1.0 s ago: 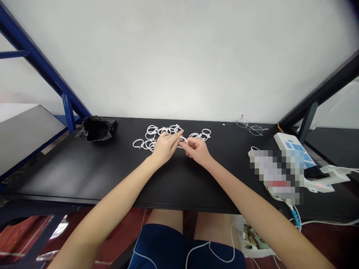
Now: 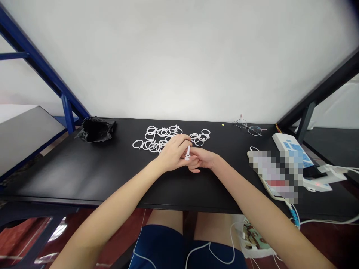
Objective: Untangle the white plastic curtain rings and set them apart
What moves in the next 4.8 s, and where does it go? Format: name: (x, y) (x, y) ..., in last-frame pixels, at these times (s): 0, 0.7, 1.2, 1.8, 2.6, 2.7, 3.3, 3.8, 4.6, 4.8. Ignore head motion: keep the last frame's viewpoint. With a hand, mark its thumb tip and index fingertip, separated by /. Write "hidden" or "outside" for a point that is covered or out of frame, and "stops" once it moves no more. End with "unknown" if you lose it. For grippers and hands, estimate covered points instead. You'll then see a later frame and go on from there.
white plastic curtain ring: (188, 153) (184, 152) (181, 155) (181, 155) (181, 153) (181, 153) (181, 153) (186, 143) (189, 145) (189, 145)
left hand: (196, 157)/(193, 148) (181, 156)/(185, 154) (187, 156)/(184, 158) (184, 152)/(182, 154) (182, 151)/(180, 154) (182, 151)/(180, 153) (184, 152)/(179, 155) (180, 146)/(184, 142) (177, 142)/(178, 144) (179, 144)/(178, 145)
right hand: (180, 150)/(192, 157) (176, 154)/(191, 154) (180, 147)/(192, 154) (180, 147)/(192, 155) (180, 146)/(192, 155) (180, 146)/(191, 155) (182, 145)/(191, 156) (189, 136)/(198, 148) (193, 141)/(200, 147) (193, 140)/(200, 147)

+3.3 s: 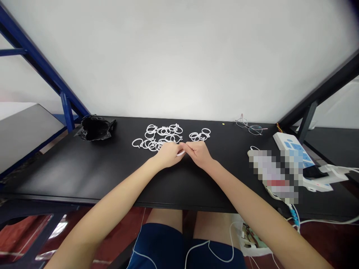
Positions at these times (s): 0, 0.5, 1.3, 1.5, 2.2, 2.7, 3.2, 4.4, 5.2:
white plastic curtain ring: (181, 152) (186, 142) (189, 144) stops
white plastic curtain ring: (176, 139) (177, 139) (178, 139) (178, 139) (181, 138) (181, 140) (181, 142) (181, 144) (187, 138)
left hand: (184, 151)/(179, 154) (180, 145)/(184, 141) (178, 141)/(178, 143) (179, 143)/(178, 144) (181, 144)/(181, 145) (180, 145)/(182, 143) (180, 146)/(180, 146) (183, 148)/(184, 144) (173, 142)/(171, 137)
right hand: (182, 144)/(191, 155) (189, 135)/(198, 147) (193, 140)/(200, 146) (193, 139)/(201, 146) (188, 143)/(186, 139) (188, 142)/(187, 144) (187, 144)/(188, 147) (188, 144)/(187, 145) (195, 141)/(194, 139)

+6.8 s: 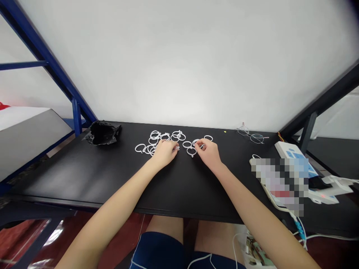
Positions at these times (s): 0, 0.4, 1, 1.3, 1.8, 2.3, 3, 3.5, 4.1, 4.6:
white plastic curtain ring: (176, 148) (178, 146) (184, 147) (181, 146) (181, 146) (182, 142) stops
left hand: (176, 149)/(179, 148) (180, 144)/(183, 145) (188, 144)/(183, 145) (185, 142)/(181, 142) (184, 142)/(180, 142) (188, 145)/(187, 137) (185, 141)/(186, 137) (185, 142)/(186, 138) (186, 142)/(187, 137) (187, 146)/(186, 137)
right hand: (197, 145)/(196, 146) (191, 146)/(191, 144) (187, 152)/(186, 147) (186, 152)/(186, 153) (185, 153)/(184, 151) (186, 148)/(186, 150) (189, 146)/(189, 147) (188, 146)/(190, 148) (188, 146)/(191, 149) (190, 144)/(191, 144)

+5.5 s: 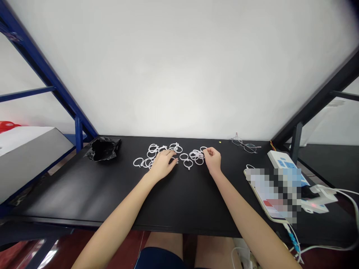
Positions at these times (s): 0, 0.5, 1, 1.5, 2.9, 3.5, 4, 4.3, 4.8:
white plastic curtain ring: (178, 149) (177, 150) (185, 153) (186, 159) (182, 157) (182, 157) (185, 157) (192, 154) (185, 154)
left hand: (176, 159)/(178, 155) (175, 153)/(177, 153) (185, 161)/(187, 162) (190, 166)/(188, 162) (188, 159)/(186, 154) (188, 158)/(186, 155) (188, 160)/(187, 154) (183, 154)/(181, 152) (182, 156)/(182, 151)
right hand: (204, 150)/(205, 153) (206, 149)/(206, 154) (195, 152)/(195, 152) (188, 155)/(188, 157) (188, 155)/(189, 152) (188, 155)/(190, 153) (190, 153)/(192, 152) (197, 150)/(198, 151) (198, 152)/(198, 151)

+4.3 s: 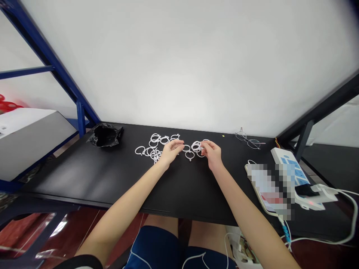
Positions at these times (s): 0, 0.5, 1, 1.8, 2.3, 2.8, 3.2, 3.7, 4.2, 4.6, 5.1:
white plastic curtain ring: (196, 146) (189, 145) stops
white plastic curtain ring: (175, 137) (175, 137) (175, 137) (175, 137) (174, 142) (173, 142) (173, 143) (171, 145) (171, 143) stops
left hand: (186, 145)/(184, 143) (184, 147)/(185, 143) (178, 149)/(177, 149) (182, 150)/(178, 148) (173, 147)/(175, 143) (171, 146)/(174, 143) (175, 146)/(174, 145) (172, 146)/(172, 149) (172, 144)/(171, 146) (170, 143)/(169, 145) (170, 141)/(170, 144)

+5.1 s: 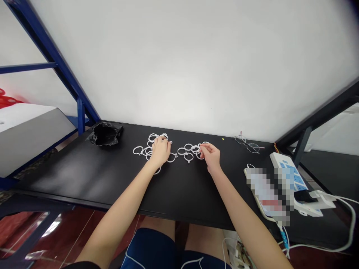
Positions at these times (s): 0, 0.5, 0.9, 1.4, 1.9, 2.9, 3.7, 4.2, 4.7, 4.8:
white plastic curtain ring: (169, 143) (173, 142) (186, 153) (191, 157) (191, 158) (195, 152) (194, 149) hidden hidden hidden
white plastic curtain ring: (171, 157) (171, 157) (171, 157) (171, 157) (171, 157) (174, 156) (174, 156) (180, 155) (188, 153) (189, 154)
left hand: (170, 142)/(169, 146) (173, 134)/(176, 141) (188, 146)/(185, 156) (192, 151)/(188, 157) (192, 154)/(191, 165) (171, 151)/(175, 152) (171, 154)/(176, 153) (179, 152)/(184, 153) (189, 150)/(190, 154) (190, 152)/(191, 155)
right hand: (200, 147)/(201, 146) (199, 144)/(200, 146) (191, 151)/(193, 161) (193, 148)/(198, 163) (190, 150)/(196, 164) (199, 143)/(201, 157) (196, 146)/(201, 158) (183, 157)/(183, 152) (191, 147)/(192, 153) (191, 147)/(193, 153)

